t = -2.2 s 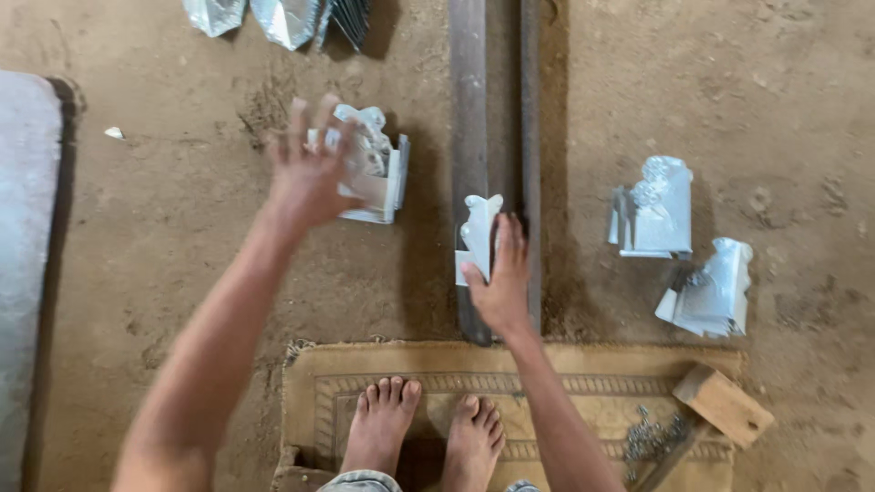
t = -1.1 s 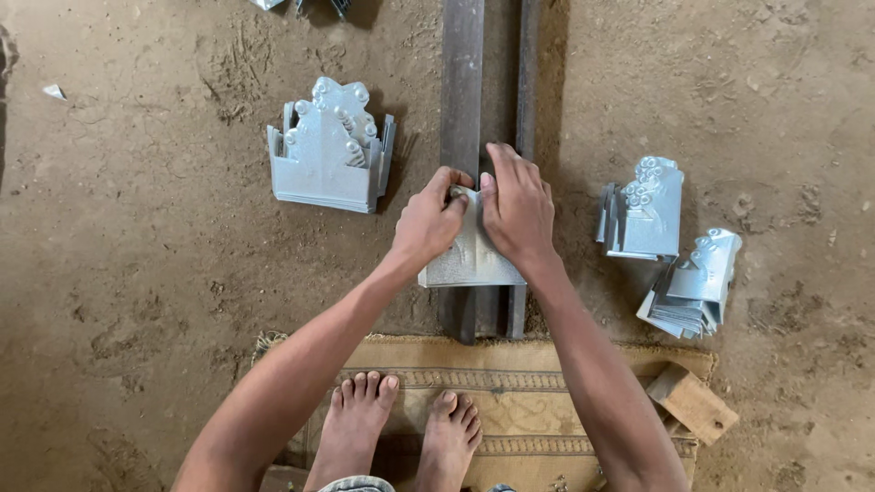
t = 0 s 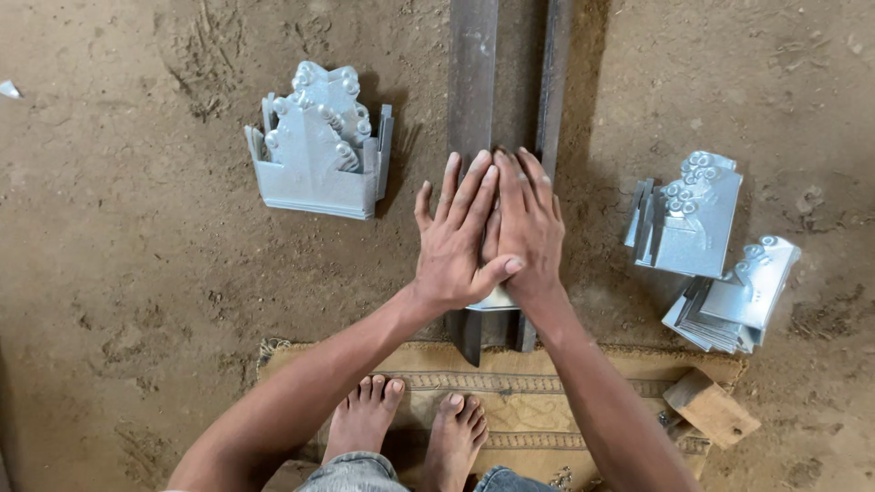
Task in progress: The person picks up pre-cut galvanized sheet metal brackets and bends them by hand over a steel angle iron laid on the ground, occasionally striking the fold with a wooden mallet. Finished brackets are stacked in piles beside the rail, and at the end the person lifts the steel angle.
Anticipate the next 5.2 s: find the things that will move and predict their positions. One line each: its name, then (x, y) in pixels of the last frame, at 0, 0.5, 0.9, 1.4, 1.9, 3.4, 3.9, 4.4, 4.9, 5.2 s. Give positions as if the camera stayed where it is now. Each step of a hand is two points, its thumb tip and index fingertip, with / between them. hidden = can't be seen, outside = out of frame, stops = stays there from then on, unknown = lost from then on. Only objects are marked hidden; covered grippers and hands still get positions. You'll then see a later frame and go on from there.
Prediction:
galvanized sheet metal bracket: (492, 290) (471, 253) (716, 195) (704, 199) (704, 199) (704, 199) (704, 199) hidden hidden hidden
galvanized sheet metal bracket: (312, 157) (312, 157) (307, 160) (335, 205) (478, 255) (484, 263) (533, 265) (707, 183) (712, 197) (712, 197)
galvanized sheet metal bracket: hidden hidden hidden hidden (318, 164) (318, 164) (328, 154) (346, 189) (477, 253) (475, 256)
left hand: (516, 256)/(486, 173) (465, 217)/(439, 122) (277, 144)/(283, 101) (289, 133)/(300, 122) (473, 179)/(476, 169) (519, 243)/(494, 152) (299, 173)/(297, 85) (326, 164)/(317, 149) (471, 187)/(477, 166) (471, 189)/(477, 166)
right hand: (497, 196)/(502, 157) (493, 211)/(519, 165) (676, 222)/(752, 178) (715, 204)/(776, 164) (508, 185)/(512, 148) (493, 174)/(502, 135) (541, 293)/(582, 240) (710, 195)/(767, 156) (504, 180)/(509, 146) (504, 178)/(506, 152)

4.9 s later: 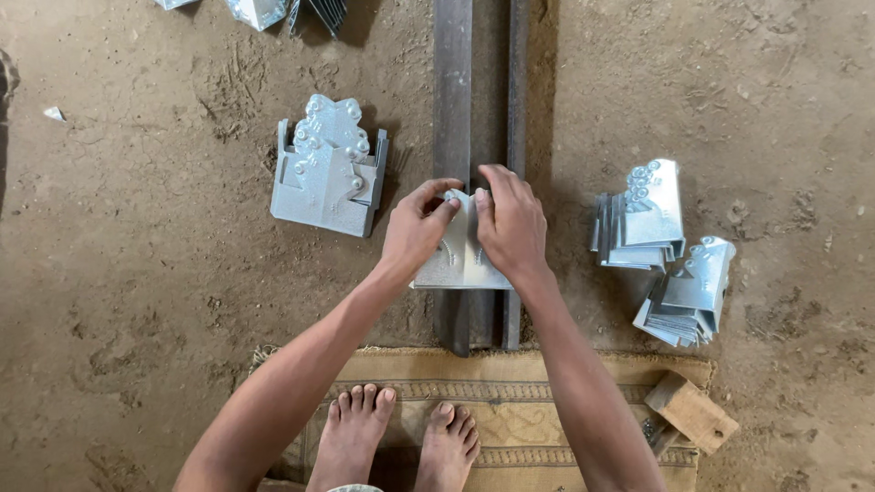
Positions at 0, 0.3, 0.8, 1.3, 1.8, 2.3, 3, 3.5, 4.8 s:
galvanized sheet metal bracket: (462, 249) (461, 252) (475, 270) (472, 258) (464, 283) (709, 263) (710, 224) stops
galvanized sheet metal bracket: (325, 175) (325, 175) (325, 175) (325, 175) (336, 171) (346, 225) (460, 245) (475, 268) (833, 254)
left hand: (454, 202)/(459, 186) (455, 203)/(459, 186) (472, 212)/(467, 172) (488, 239)/(461, 176) (324, 209)/(333, 128) (321, 195)/(320, 170) (454, 194)/(455, 176) (491, 223)/(470, 165) (303, 195)/(289, 155)
right hand: (483, 194)/(485, 167) (482, 193)/(483, 174) (480, 195)/(484, 171) (474, 202)/(474, 170) (475, 299)/(510, 253) (704, 274)/(752, 253) (479, 180)/(484, 156) (475, 185)/(480, 160) (782, 287)/(844, 252)

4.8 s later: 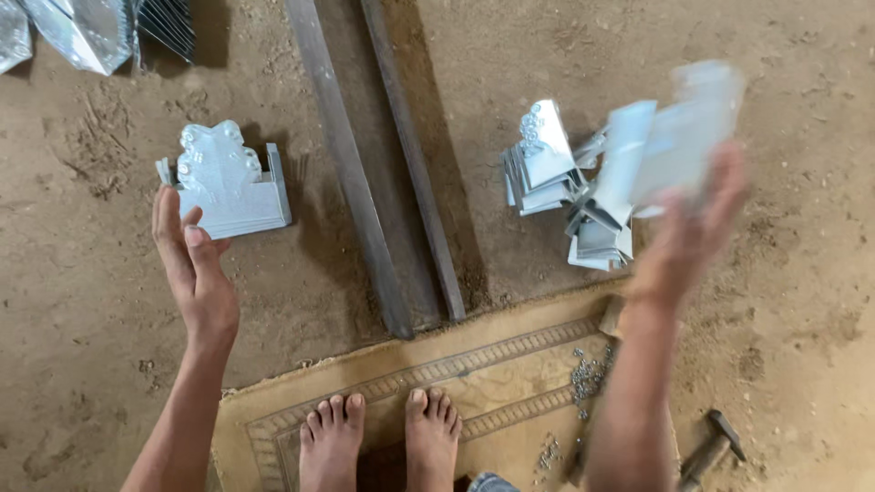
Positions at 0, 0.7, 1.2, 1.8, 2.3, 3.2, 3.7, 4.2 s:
galvanized sheet metal bracket: (591, 148) (591, 148) (586, 151) (576, 174) (597, 148) (656, 181) (713, 158) (640, 157)
galvanized sheet metal bracket: (677, 144) (692, 245) (578, 321) (592, 326) stops
left hand: (196, 228)/(172, 193) (412, 172)/(422, 145) (582, 149)/(587, 128) (613, 181)/(575, 159) (619, 119)/(638, 96) (658, 178)/(671, 170) (630, 259)/(621, 179) (649, 259)/(634, 200)
right hand: (656, 186)/(698, 141) (694, 272)/(717, 256) (575, 310)/(630, 294) (617, 228)/(627, 207) (614, 270)/(631, 244) (656, 188)/(686, 176) (721, 175)/(726, 164) (680, 164)/(671, 153)

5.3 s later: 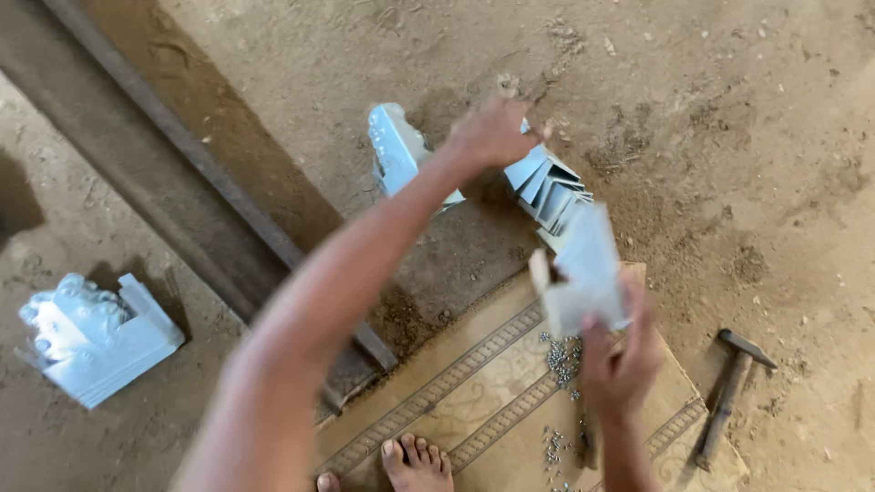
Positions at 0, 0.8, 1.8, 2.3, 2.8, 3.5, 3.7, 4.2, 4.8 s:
galvanized sheet metal bracket: (581, 273) (511, 136) stops
galvanized sheet metal bracket: (98, 335) (98, 335) (98, 335) (109, 314) (175, 346) (273, 317) (274, 317) (303, 324) (269, 313)
left hand: (550, 132)/(530, 106) (135, 382)/(117, 322) (204, 304)/(179, 260) (110, 349)/(37, 278) (101, 346)/(85, 319) (227, 289)/(220, 266) (227, 290)/(219, 266) (251, 289)/(197, 255) (280, 312)/(210, 269)
right hand: (589, 305)/(624, 269) (430, 194)/(400, 160) (484, 218)/(429, 197) (530, 259)/(491, 222) (356, 295)/(349, 244) (229, 254)/(219, 242) (230, 254)/(220, 241) (239, 260)/(239, 231) (243, 267)/(223, 236)

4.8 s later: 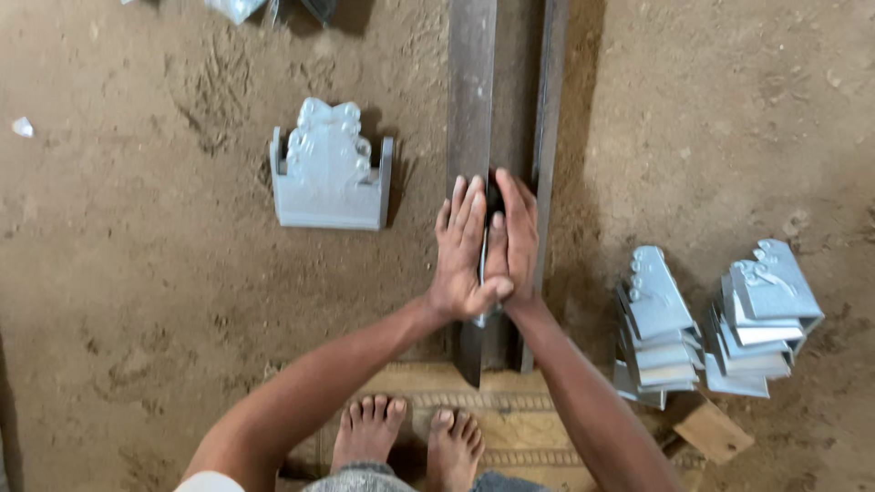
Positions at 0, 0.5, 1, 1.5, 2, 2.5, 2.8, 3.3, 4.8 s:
galvanized sheet metal bracket: (485, 267) (476, 268) (663, 270) (663, 274) (663, 274) (663, 274) (663, 274) (663, 274) hidden
galvanized sheet metal bracket: (330, 167) (339, 165) (373, 226) (473, 297) (472, 294) (486, 312) (485, 288) (513, 284) (663, 258)
galvanized sheet metal bracket: hidden hidden (328, 168) (328, 168) (328, 168) (328, 168) (328, 168) (342, 152) (476, 292)
left hand: (505, 278)/(473, 194) (361, 185)/(350, 81) (339, 186)/(337, 153) (469, 226)/(470, 197) (470, 226)/(471, 201) (506, 272)/(477, 196) (506, 274)/(476, 192) (324, 195)/(322, 95) (477, 209)/(471, 195)
right hand: (498, 213)/(502, 173) (490, 288)/(520, 240) (674, 276)/(699, 241) (503, 210)/(506, 178) (494, 206)/(500, 180) (492, 223)/(494, 191) (493, 217)/(500, 176) (512, 302)/(558, 259) (491, 203)/(500, 173)

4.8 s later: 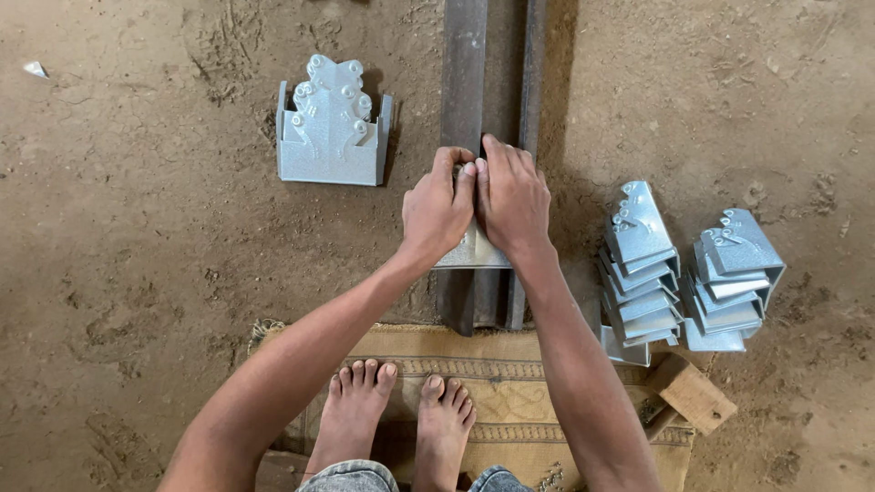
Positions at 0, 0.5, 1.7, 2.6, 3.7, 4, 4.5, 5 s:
galvanized sheet metal bracket: (469, 239) (485, 254) (758, 221) (749, 228) (749, 228) (749, 228) hidden hidden
galvanized sheet metal bracket: (331, 126) (331, 126) (349, 162) (466, 226) (463, 234) (474, 232) (750, 216) (753, 217)
galvanized sheet metal bracket: hidden hidden (335, 113) (335, 113) (335, 113) (343, 106) (400, 159) (467, 224)
left hand: (470, 167)/(463, 158) (505, 218)/(475, 146) (313, 148)/(312, 128) (460, 172)/(462, 156) (484, 203)/(461, 122) (338, 142)/(337, 31) (363, 128)/(368, 100) (462, 177)/(463, 156)
right hand: (482, 163)/(490, 138) (482, 176)/(487, 143) (769, 238)/(790, 207) (488, 166)/(490, 143) (488, 174)/(500, 137) (482, 260)/(515, 217) (745, 212)/(775, 186) (497, 169)/(499, 145)

